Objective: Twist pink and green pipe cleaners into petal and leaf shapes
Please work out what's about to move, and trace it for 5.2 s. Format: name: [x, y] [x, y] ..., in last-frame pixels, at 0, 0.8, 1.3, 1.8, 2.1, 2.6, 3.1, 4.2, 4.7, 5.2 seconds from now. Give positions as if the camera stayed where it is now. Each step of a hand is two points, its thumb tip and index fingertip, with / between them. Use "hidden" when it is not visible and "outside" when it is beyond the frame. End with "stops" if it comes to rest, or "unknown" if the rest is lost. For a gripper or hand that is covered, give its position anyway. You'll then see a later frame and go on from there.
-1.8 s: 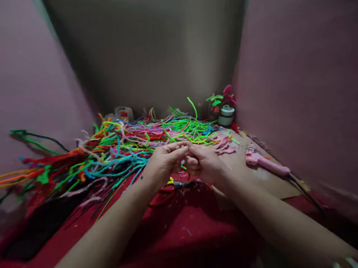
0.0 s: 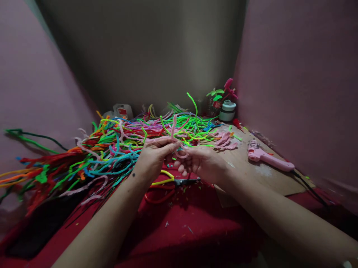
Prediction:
left hand: [181, 145]/[183, 146] [178, 141]/[176, 143] [177, 139]/[174, 142] [178, 140]/[176, 144] [176, 140]/[175, 143] [173, 137]/[171, 140] [174, 138]/[172, 140] [181, 142]/[173, 150] [176, 142]/[174, 145] [177, 143]/[172, 144]
right hand: [182, 153]/[179, 160] [177, 158]/[175, 159] [177, 159]/[182, 168] [179, 155]/[175, 155] [179, 156]/[179, 157] [180, 155]/[177, 158] [180, 155]/[178, 152] [177, 162]/[182, 166] [172, 148]/[179, 155] [178, 148]/[185, 159]

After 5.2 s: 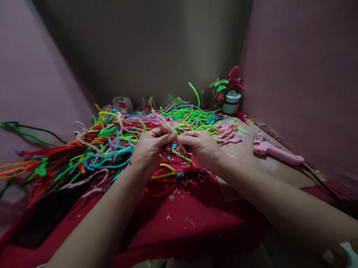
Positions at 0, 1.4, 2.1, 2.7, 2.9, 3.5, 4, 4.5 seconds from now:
light pink pipe cleaner: [175, 134] [180, 138] [176, 141] [179, 137] [177, 138] [176, 134] [175, 139] [175, 144]
left hand: [178, 134]/[172, 136] [176, 138]/[180, 139] [180, 147]/[178, 147] [180, 140]/[181, 141] [183, 143]/[180, 147] [171, 133]/[168, 138] [170, 139]/[166, 146] [178, 143]/[171, 151]
right hand: [179, 139]/[187, 151] [183, 141]/[184, 146] [182, 147]/[182, 154] [184, 139]/[188, 145] [183, 144]/[187, 153] [184, 140]/[181, 144] [182, 141]/[185, 149] [176, 145]/[181, 151]

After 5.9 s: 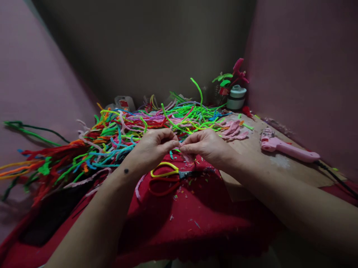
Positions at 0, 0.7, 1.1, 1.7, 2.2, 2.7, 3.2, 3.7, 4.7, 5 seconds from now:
light pink pipe cleaner: [181, 150] [181, 144] [181, 146] [185, 134] [194, 128] [197, 129] [196, 130] [194, 131] [185, 136] [185, 135]
left hand: [178, 144]/[175, 148] [179, 139]/[177, 141] [183, 140]/[182, 147] [180, 131]/[177, 137] [195, 144]/[188, 150] [197, 147]/[193, 144] [201, 148]/[194, 151] [188, 142]/[193, 139] [180, 138]/[183, 140] [181, 143]/[181, 145]
right hand: [182, 151]/[185, 158] [178, 150]/[181, 154] [178, 151]/[184, 160] [181, 140]/[184, 149] [187, 132]/[188, 134] [192, 132]/[195, 131] [191, 133]/[195, 133] [190, 134]/[195, 134] [189, 146]/[195, 147] [186, 146]/[189, 149]

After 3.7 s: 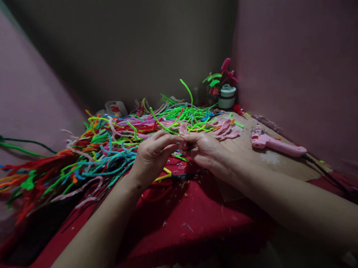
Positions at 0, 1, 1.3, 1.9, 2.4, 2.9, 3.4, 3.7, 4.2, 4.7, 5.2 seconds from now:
light pink pipe cleaner: [183, 134] [173, 140] [174, 139] [177, 136] [177, 134] [179, 138] [179, 138] [178, 139] [178, 138] [179, 141] [173, 135]
left hand: [177, 145]/[182, 142] [168, 143]/[171, 144] [170, 147]/[171, 148] [173, 151]/[180, 145] [176, 143]/[172, 146] [181, 149]/[174, 148] [179, 151]/[180, 141] [177, 153]/[180, 137] [178, 149]/[177, 149] [181, 150]/[177, 154] [174, 143]/[171, 146]
right hand: [180, 137]/[184, 136] [178, 149]/[184, 150] [175, 150]/[179, 153] [177, 147]/[178, 151] [174, 145]/[175, 146] [175, 145]/[178, 147] [176, 140]/[177, 142] [175, 138]/[178, 139] [174, 136]/[177, 139] [179, 132]/[181, 143] [175, 145]/[180, 147]

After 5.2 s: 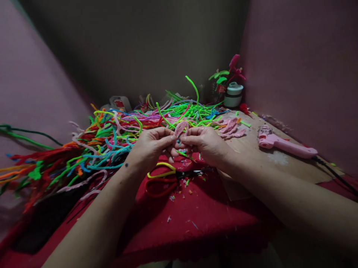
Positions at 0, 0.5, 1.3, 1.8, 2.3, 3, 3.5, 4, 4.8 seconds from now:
light pink pipe cleaner: [180, 130] [179, 130] [178, 131] [179, 129] [182, 131] [186, 135] [181, 131] [184, 132] [182, 131]
left hand: [181, 139]/[178, 142] [183, 143]/[179, 142] [182, 144]/[180, 141] [182, 140]/[180, 138] [185, 139]/[181, 138] [188, 147]/[184, 149] [187, 141]/[182, 146] [181, 143]/[180, 146] [184, 139]/[178, 148]
right hand: [182, 141]/[187, 143] [180, 134]/[185, 138] [176, 136]/[180, 141] [182, 132]/[180, 140] [184, 135]/[182, 143] [183, 129]/[189, 139] [182, 133]/[185, 140] [185, 140]/[184, 142] [180, 134]/[181, 138]

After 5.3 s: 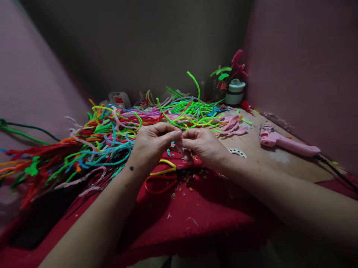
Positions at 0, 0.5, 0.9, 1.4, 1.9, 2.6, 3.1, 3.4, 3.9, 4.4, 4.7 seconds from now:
light pink pipe cleaner: [180, 141] [178, 139] [178, 139] [177, 139] [177, 137] [184, 129] [186, 132] [186, 128] stops
left hand: [182, 134]/[181, 135] [179, 131]/[179, 138] [181, 134]/[179, 142] [168, 122]/[169, 130] [180, 138]/[178, 139] [183, 140]/[180, 149] [181, 143]/[180, 149] [179, 139]/[180, 144] [189, 138]/[184, 139] [185, 132]/[184, 138] [187, 131]/[184, 137]
right hand: [172, 139]/[182, 146] [176, 143]/[182, 152] [176, 145]/[181, 155] [173, 142]/[183, 156] [175, 148]/[184, 156] [178, 133]/[184, 140] [179, 137]/[191, 146] [181, 133]/[189, 141] [184, 132]/[187, 137] [184, 130]/[184, 138] [185, 135]/[186, 137]

